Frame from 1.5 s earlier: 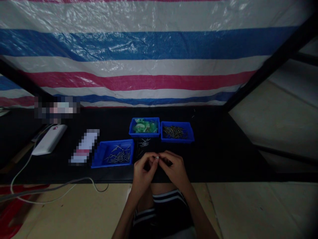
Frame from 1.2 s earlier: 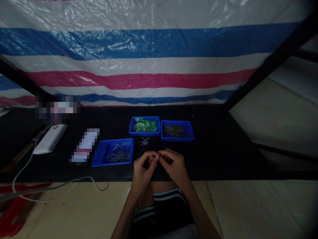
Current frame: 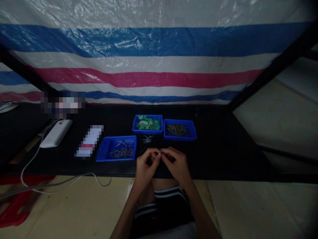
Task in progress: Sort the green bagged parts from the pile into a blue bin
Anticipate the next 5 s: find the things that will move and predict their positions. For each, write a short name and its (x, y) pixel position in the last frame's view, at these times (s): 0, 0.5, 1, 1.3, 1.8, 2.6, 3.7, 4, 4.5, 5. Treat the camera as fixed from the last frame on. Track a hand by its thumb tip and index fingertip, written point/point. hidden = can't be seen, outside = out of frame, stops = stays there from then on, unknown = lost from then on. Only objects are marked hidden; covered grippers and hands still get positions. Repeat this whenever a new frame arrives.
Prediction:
small silver metal pin: (160, 155) (163, 148) hidden hidden hidden hidden hidden hidden hidden hidden
small brass metal pin: hidden hidden hidden hidden (148, 152) (162, 152) stops
left hand: (160, 154)/(160, 153) (157, 152)/(159, 152) (161, 153)/(161, 152) (157, 162)/(161, 163) (155, 159)/(159, 160) (162, 153)/(161, 151) stops
right hand: (162, 154)/(158, 152) (164, 151)/(162, 150) (139, 141)/(138, 143) (156, 145)/(154, 145) (151, 151)/(149, 153) (162, 152)/(161, 150) (161, 154)/(158, 152) stops

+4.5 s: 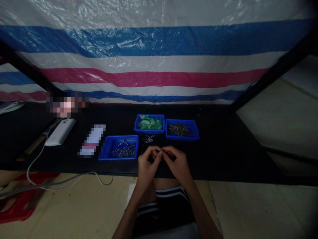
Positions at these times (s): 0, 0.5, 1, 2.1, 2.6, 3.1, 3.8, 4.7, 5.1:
small brass metal pin: (162, 151) (162, 151) (161, 151) (161, 151) (161, 151) (178, 128) hidden hidden hidden
small silver metal pin: hidden hidden hidden hidden hidden hidden (151, 143) (159, 148) (160, 151)
left hand: (161, 152)/(161, 151) (162, 152)/(161, 151) (161, 152)/(161, 150) (161, 152)/(160, 152) (161, 153)/(160, 152) (164, 157)/(164, 165) (157, 158)/(155, 171) (158, 151)/(159, 150) (161, 153)/(164, 150)
right hand: (162, 152)/(160, 151) (162, 152)/(160, 153) (162, 152)/(160, 152) (162, 152)/(159, 151) (163, 153)/(159, 152) (179, 130)/(180, 136) (152, 144)/(150, 143) (162, 150)/(161, 150) (162, 152)/(161, 152)

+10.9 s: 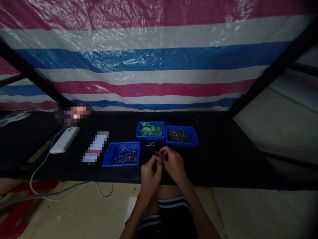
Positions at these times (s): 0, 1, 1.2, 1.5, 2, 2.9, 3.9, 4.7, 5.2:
small silver metal pin: (158, 153) (162, 158) (163, 160) (163, 160) (163, 160) (162, 158) hidden hidden hidden
small brass metal pin: hidden hidden hidden hidden hidden hidden hidden (150, 156) (165, 156)
left hand: (160, 160)/(162, 164) (162, 160)/(161, 159) (162, 160)/(162, 160) (162, 161)/(162, 160) (162, 160)/(161, 160) (162, 159)/(162, 158) (163, 155)/(165, 158) (157, 165)/(156, 177) (163, 159)/(165, 157)
right hand: (160, 153)/(160, 154) (164, 159)/(163, 159) (163, 159)/(161, 157) (163, 160)/(160, 157) (164, 159)/(161, 157) (163, 159)/(161, 158) (146, 148)/(144, 151) (153, 156)/(151, 157) (168, 155)/(167, 157)

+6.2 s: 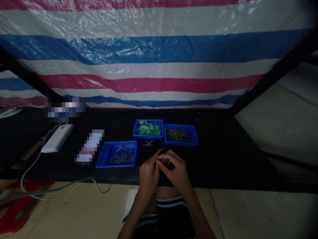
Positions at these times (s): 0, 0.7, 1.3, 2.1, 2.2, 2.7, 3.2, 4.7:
small brass metal pin: (158, 161) (158, 161) (158, 161) (179, 135) hidden hidden hidden hidden
small metal pin: hidden hidden hidden hidden hidden hidden (154, 156) (162, 154)
left hand: (159, 160)/(162, 149) (159, 161)/(163, 150) (159, 161)/(163, 150) (163, 160)/(167, 158) (163, 161)/(167, 158) (146, 168)/(149, 182) (152, 161)/(156, 163) (162, 154)/(166, 150)
right hand: (159, 160)/(158, 159) (160, 161)/(159, 162) (160, 161)/(159, 162) (179, 139)/(180, 136) (181, 133)/(186, 127) (145, 156)/(139, 153) (154, 158)/(153, 158) (164, 154)/(162, 154)

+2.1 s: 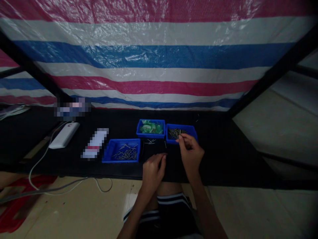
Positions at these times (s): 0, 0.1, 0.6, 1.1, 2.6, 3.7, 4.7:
small metal pin: hidden hidden hidden (156, 154) (163, 151) stops
left hand: (164, 157)/(168, 155) (164, 157)/(168, 156) (149, 163)/(151, 177) (154, 157)/(158, 160) (164, 152)/(167, 148) (164, 152)/(168, 151) (164, 152)/(166, 151)
right hand: (179, 137)/(180, 134) (182, 132)/(186, 127) (147, 153)/(142, 150) (156, 155)/(155, 155) (165, 151)/(163, 151) stops

